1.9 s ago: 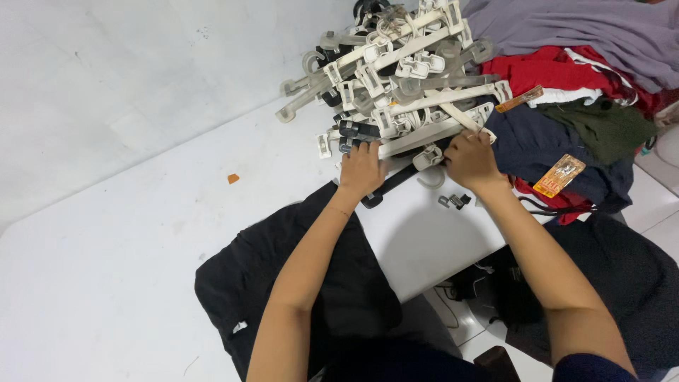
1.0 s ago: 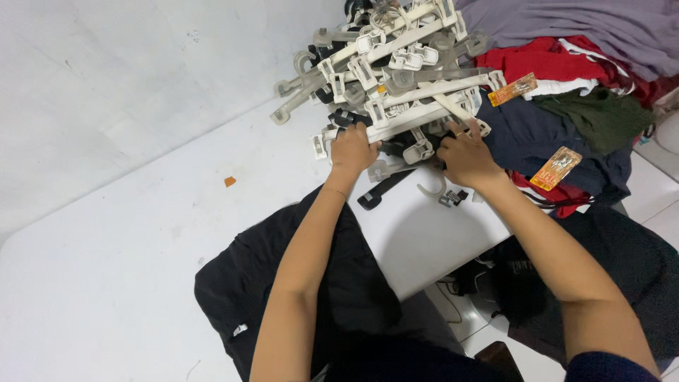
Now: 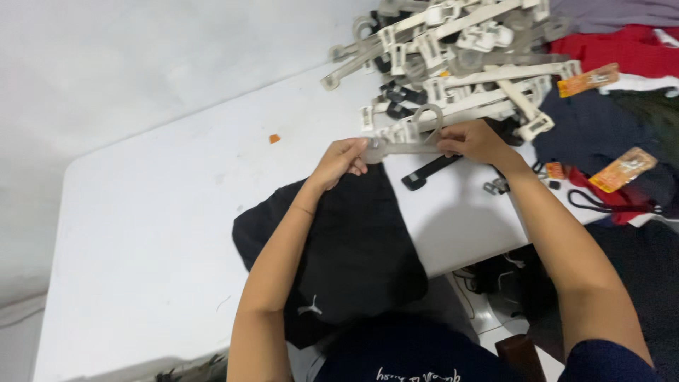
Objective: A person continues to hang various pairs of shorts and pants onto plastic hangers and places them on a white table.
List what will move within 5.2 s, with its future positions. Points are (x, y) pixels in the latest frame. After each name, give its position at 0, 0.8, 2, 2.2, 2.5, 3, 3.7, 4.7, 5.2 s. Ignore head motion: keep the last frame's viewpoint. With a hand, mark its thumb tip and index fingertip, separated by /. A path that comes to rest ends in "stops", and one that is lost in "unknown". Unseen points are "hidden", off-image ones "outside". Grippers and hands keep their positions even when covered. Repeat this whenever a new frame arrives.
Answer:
translucent plastic clip hanger: (422, 147) (314, 202) (311, 205) (311, 205) (313, 199) (300, 216) (300, 229) stops
left hand: (365, 141)/(369, 144) (257, 221)/(259, 212) (263, 231)/(257, 220) (260, 227)/(256, 218) (261, 305)/(250, 257) (246, 264)/(239, 256) (244, 256)/(235, 254) (250, 252)/(233, 249) (245, 251)/(235, 247)
right hand: (438, 144)/(438, 141) (267, 214)/(262, 200) (254, 233)/(255, 219) (266, 232)/(259, 221) (263, 220)/(260, 216) (247, 248)/(251, 242) (242, 263)/(248, 260) (240, 262)/(247, 255) (252, 248)/(248, 231)

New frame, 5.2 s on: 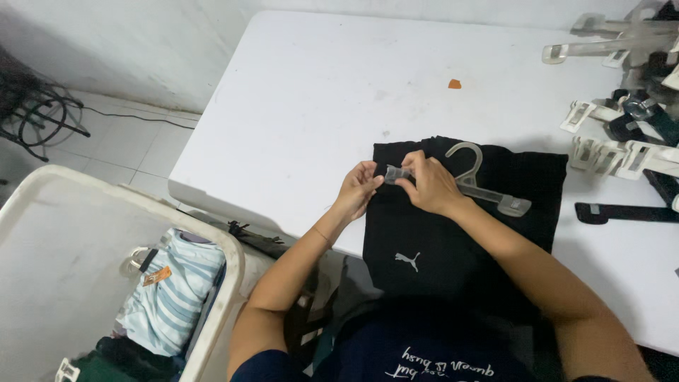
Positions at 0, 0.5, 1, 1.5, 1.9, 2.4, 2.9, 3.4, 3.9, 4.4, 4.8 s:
left hand: (383, 179)/(376, 169) (390, 184)/(388, 175) (392, 189)/(393, 169) (394, 187)/(388, 179) (389, 182)/(384, 174) (392, 182)/(392, 170) (390, 186)/(392, 174) stops
right hand: (398, 180)/(407, 164) (401, 201)/(394, 170) (416, 191)/(419, 187) (413, 191)/(422, 192) (405, 191)/(413, 187) (403, 178)/(406, 172) (402, 166)/(407, 170) (394, 172)/(394, 168) (394, 170)/(394, 172) (392, 173)/(394, 175) (393, 177)/(395, 175)

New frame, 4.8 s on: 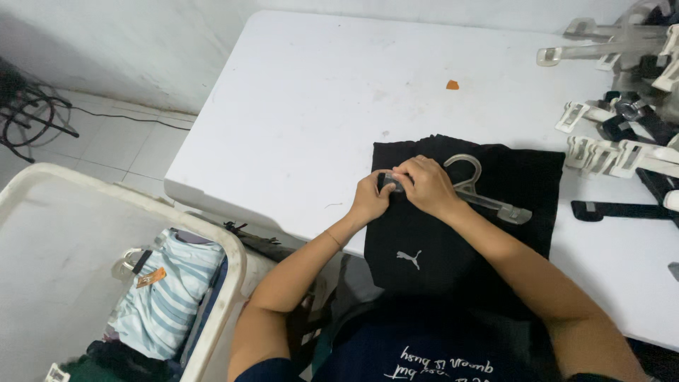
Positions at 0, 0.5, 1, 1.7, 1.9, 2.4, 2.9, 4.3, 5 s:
translucent plastic clip hanger: (460, 193) (463, 192) (459, 185) (468, 179) (467, 184) (478, 184) (473, 172) (474, 182) (474, 179)
black Puma shorts with white tag: (452, 231) (454, 231) (457, 230) (474, 232) (474, 232) (474, 232) (481, 232) (468, 234) (470, 235)
left hand: (392, 182)/(392, 175) (394, 180)/(396, 170) (386, 175)/(382, 167) (513, 192)/(517, 178) (514, 199)/(516, 187) (520, 206)/(527, 191) (522, 185)/(524, 174) (522, 186)/(511, 189) (499, 200)/(512, 177)
right hand: (395, 174)/(397, 173) (399, 192)/(401, 171) (478, 201)/(489, 160) (533, 194)/(527, 180) (535, 191)/(531, 176) (533, 241)/(560, 196) (550, 205)/(550, 199) (543, 191)/(547, 181) (539, 183)/(552, 166)

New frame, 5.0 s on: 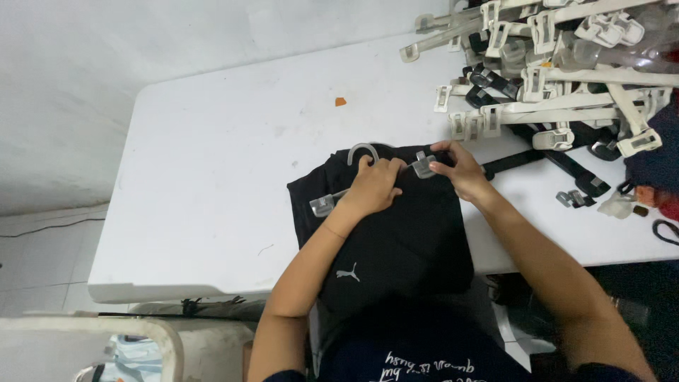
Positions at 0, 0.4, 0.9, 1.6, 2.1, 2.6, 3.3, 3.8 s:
translucent plastic clip hanger: (375, 180) (379, 178) (375, 182) (377, 179) (373, 171) (372, 166) (374, 166) (322, 117)
black Puma shorts with white tag: (387, 231) (389, 227) (385, 228) (386, 229) (385, 227) (386, 228) (386, 229) (360, 221)
left hand: (399, 192)/(400, 169) (398, 199)/(378, 190) (376, 197)/(370, 193) (372, 195)/(368, 192) (377, 182)/(359, 175) (416, 175)/(409, 151) (416, 177)/(407, 168) (375, 218)/(353, 186)
right hand: (429, 165)/(434, 147) (429, 166)/(430, 145) (424, 166)/(425, 146) (426, 165)/(426, 152) (426, 168)/(425, 151) (426, 166)/(421, 148) (418, 185)/(420, 164) (383, 107)/(379, 93)

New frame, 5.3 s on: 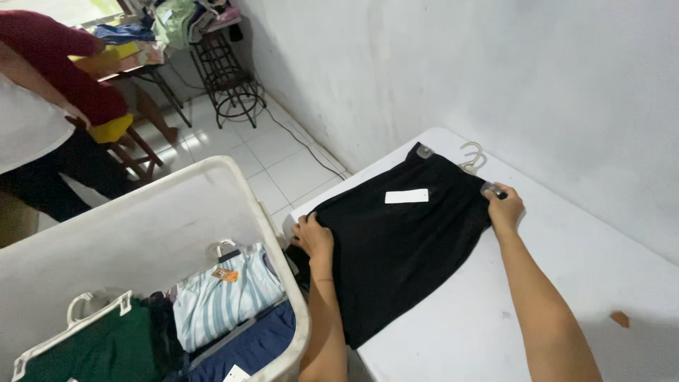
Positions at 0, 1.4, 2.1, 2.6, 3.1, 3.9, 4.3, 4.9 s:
black Puma shorts with white tag: (395, 242) (389, 245) (389, 261) stops
left hand: (315, 227)/(316, 214) (400, 267)/(378, 242) outside outside unknown
right hand: (485, 192)/(497, 185) (395, 301)/(406, 274) outside outside outside unknown

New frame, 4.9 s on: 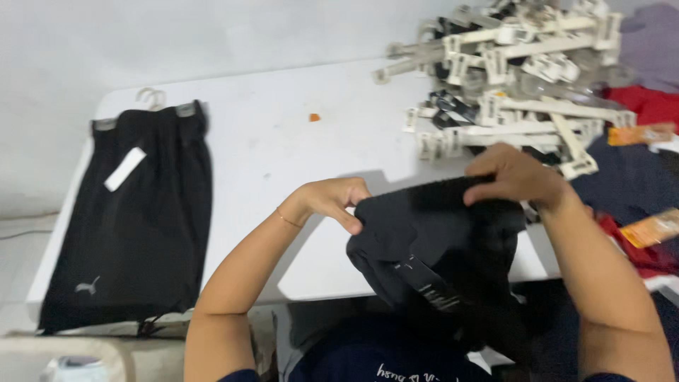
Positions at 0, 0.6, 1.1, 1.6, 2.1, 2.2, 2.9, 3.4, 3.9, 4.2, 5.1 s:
dark gray shorts with black tag: (446, 255) (355, 240) (333, 213) (342, 206) (343, 215) (344, 218) (348, 208) (342, 190) (345, 191) (343, 201) (352, 210)
left hand: (362, 241)/(369, 233) (322, 144)/(316, 157) (236, 134)/(236, 129) (250, 118)/(261, 122) (334, 243)/(334, 236) (309, 214)/(323, 207) (258, 152)/(255, 153) (362, 279)/(346, 245) (279, 268)/(282, 256) (290, 298)/(290, 288) (280, 133)/(259, 118)
right hand: (464, 197)/(469, 192) (330, 174)/(300, 128) (365, 155)/(358, 150) (379, 114)/(389, 117) (395, 237)/(390, 206) (393, 212)/(388, 202) (399, 140)/(407, 137) (366, 254)/(364, 211) (419, 243)/(408, 229) (417, 289)/(398, 274) (360, 98)/(385, 85)

